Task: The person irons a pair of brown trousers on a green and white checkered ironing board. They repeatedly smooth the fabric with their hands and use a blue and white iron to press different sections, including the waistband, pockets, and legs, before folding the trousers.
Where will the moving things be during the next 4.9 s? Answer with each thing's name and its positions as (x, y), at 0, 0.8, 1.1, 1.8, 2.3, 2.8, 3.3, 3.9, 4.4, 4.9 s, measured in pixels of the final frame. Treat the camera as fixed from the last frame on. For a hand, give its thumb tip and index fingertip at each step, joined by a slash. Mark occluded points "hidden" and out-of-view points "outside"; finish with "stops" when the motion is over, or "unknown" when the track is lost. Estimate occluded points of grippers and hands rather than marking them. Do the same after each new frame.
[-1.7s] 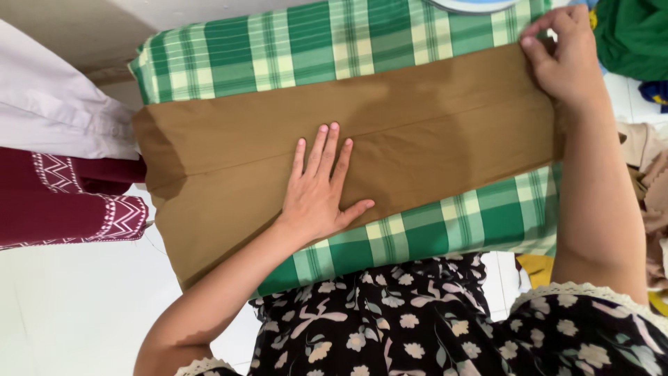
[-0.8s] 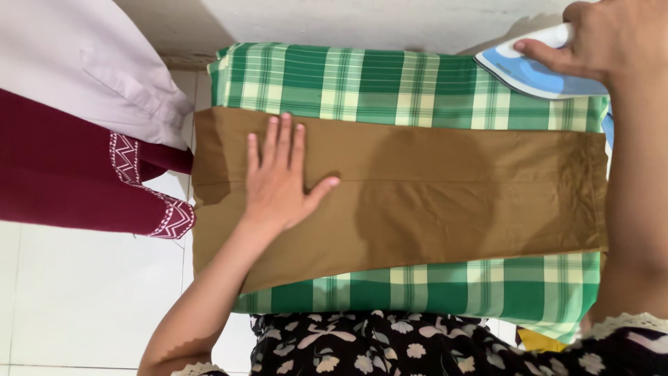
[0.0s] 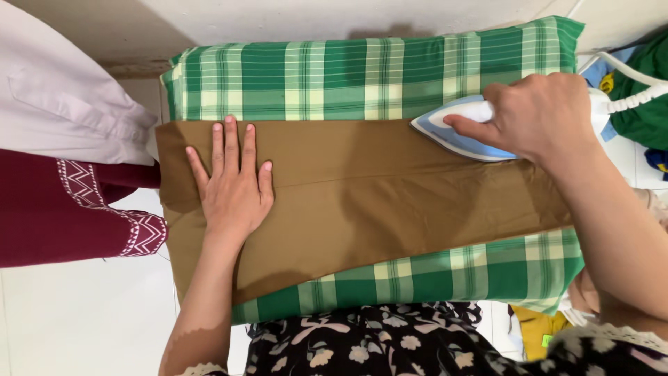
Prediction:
blue and white iron: (491, 129) (485, 128) (409, 130) (545, 98) (559, 60) (559, 60) (559, 60) (559, 60) (541, 55) (514, 103)
brown trousers: (360, 193) (360, 193) (360, 193) (360, 193) (360, 193) (372, 188) (366, 186) (367, 188) (362, 187) (362, 187)
left hand: (265, 164)/(248, 126) (266, 164)/(241, 127) (269, 162)/(242, 124) (271, 161)/(245, 123) (267, 155)/(255, 124) (383, 133)/(381, 125) (392, 125)/(390, 120) (390, 122)/(391, 111) (316, 197)/(287, 143) (301, 203)/(273, 157)
right hand: (449, 124)/(500, 114) (442, 126)/(492, 114) (359, 131)/(409, 120) (507, 99)/(561, 76) (595, 99)/(609, 100) (573, 125)/(579, 116) (563, 125)/(569, 117) (565, 116)/(581, 117) (542, 48)/(582, 27) unknown

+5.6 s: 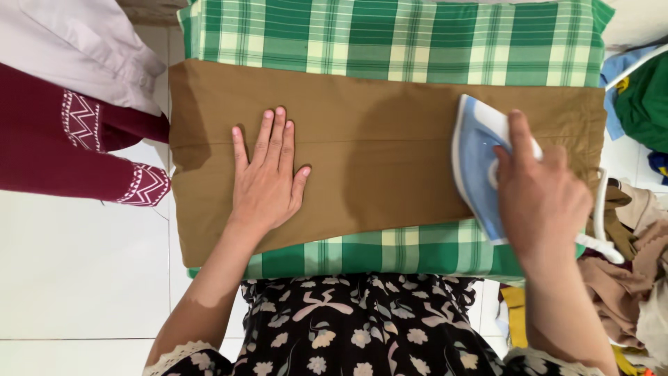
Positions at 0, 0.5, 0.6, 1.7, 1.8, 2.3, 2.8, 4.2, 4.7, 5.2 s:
blue and white iron: (495, 165) (412, 152) (428, 184) (426, 143) (425, 159) (491, 212) (560, 212) (495, 182) (498, 168) (566, 187)
left hand: (307, 168)/(287, 121) (306, 168)/(285, 121) (305, 168)/(284, 120) (303, 163)/(289, 123) (301, 161)/(288, 122) (313, 210)/(300, 166) (311, 211)/(299, 170) (310, 211)/(293, 168) (326, 210)/(296, 157) (333, 199)/(297, 145)
right hand: (488, 149)/(508, 112) (408, 140)/(417, 98) (424, 176)/(434, 136) (403, 142)/(439, 117) (403, 176)/(446, 152) (447, 242)/(495, 233) (529, 220)/(561, 216) (454, 192)/(501, 196) (485, 146)/(509, 173) (622, 147)/(623, 168)

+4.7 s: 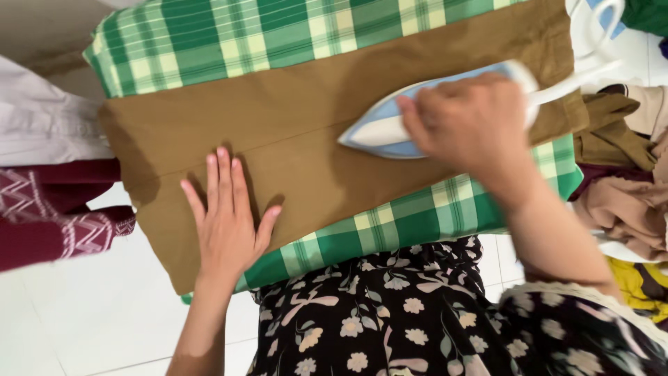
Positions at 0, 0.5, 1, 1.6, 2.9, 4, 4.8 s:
blue and white iron: (433, 113) (522, 127) (462, 126) (465, 106) (527, 109) outside outside
brown trousers: (329, 136) (329, 136) (329, 136) (329, 136) (329, 136) (329, 136) (336, 161)
left hand: (277, 205)/(231, 161) (283, 192)/(229, 148) (320, 179)/(280, 120) (333, 180)/(298, 120) (335, 181)/(300, 122) (307, 165)/(277, 117) unknown
right hand: (406, 95)/(441, 115) (554, 51)/(566, 73) (455, 63)/(477, 42) (471, 46)/(492, 25) (542, 56)/(578, 33) outside (531, 64)/(542, 47)

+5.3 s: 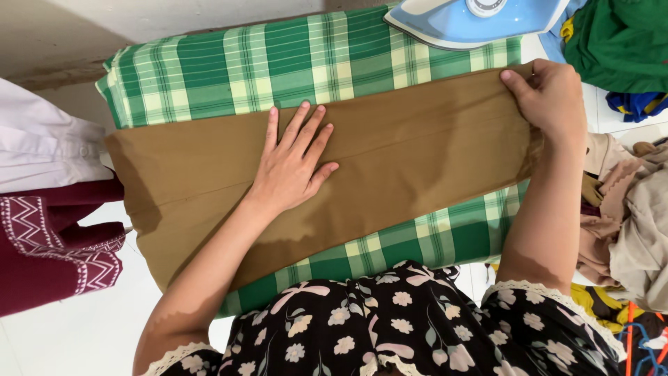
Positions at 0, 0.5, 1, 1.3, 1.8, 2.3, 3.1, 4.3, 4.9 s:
blue and white iron: (476, 20) (476, 20) hidden hidden hidden hidden (492, 92) (516, 77) (560, 110)
brown trousers: (324, 175) (320, 163) stops
left hand: (336, 166)/(327, 126) (352, 210)/(347, 188) (343, 229)/(345, 221) (342, 228)/(343, 224) (345, 203)/(322, 153) (285, 186)/(245, 142) (263, 172)/(227, 137) (261, 169)/(224, 136) (265, 174)/(236, 139)
right hand: (506, 75)/(523, 87) (534, 118)/(538, 113) (531, 155)/(539, 154) (527, 157)/(536, 159) unknown

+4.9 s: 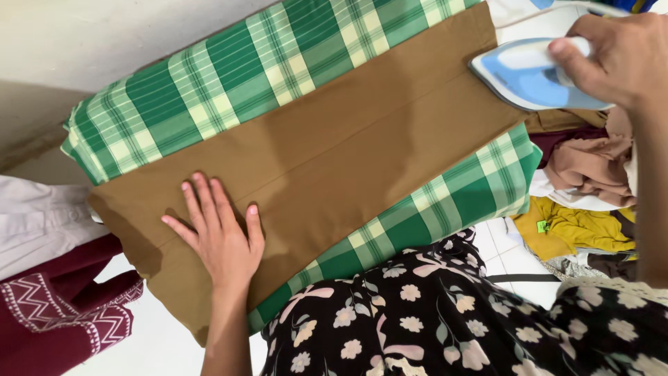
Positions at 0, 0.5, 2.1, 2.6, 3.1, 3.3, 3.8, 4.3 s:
blue and white iron: (543, 75) hidden hidden hidden hidden (326, 195) (483, 116) (491, 124)
left hand: (254, 207)/(216, 180) (325, 238)/(310, 208) (303, 250)/(306, 246) (299, 248)/(288, 230) (254, 245)/(236, 213) (245, 241)/(227, 209) stops

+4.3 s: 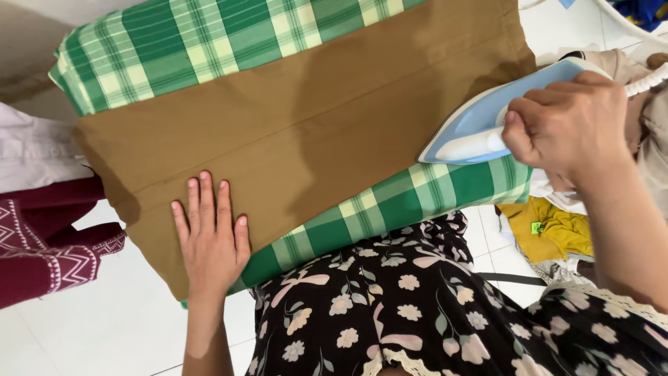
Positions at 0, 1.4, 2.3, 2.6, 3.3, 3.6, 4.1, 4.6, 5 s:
blue and white iron: (506, 120) (413, 141) (449, 97) (416, 51) (379, 89) (337, 156) (477, 68) (505, 49) (508, 30)
left hand: (241, 216)/(221, 183) (257, 213)/(231, 178) (261, 221)/(237, 186) (287, 184)/(255, 140) (281, 161)/(240, 120) (275, 161)/(236, 121) (274, 162)/(240, 122) (273, 158)/(239, 121) (272, 156)/(239, 117)
right hand: (509, 107)/(523, 119) (411, 122)/(431, 137) (438, 66)/(477, 48) (399, 11)/outside (353, 61)/(370, 32) (317, 144)/(328, 108) (467, 29)/(502, 0) (502, 3)/(541, 3) outside

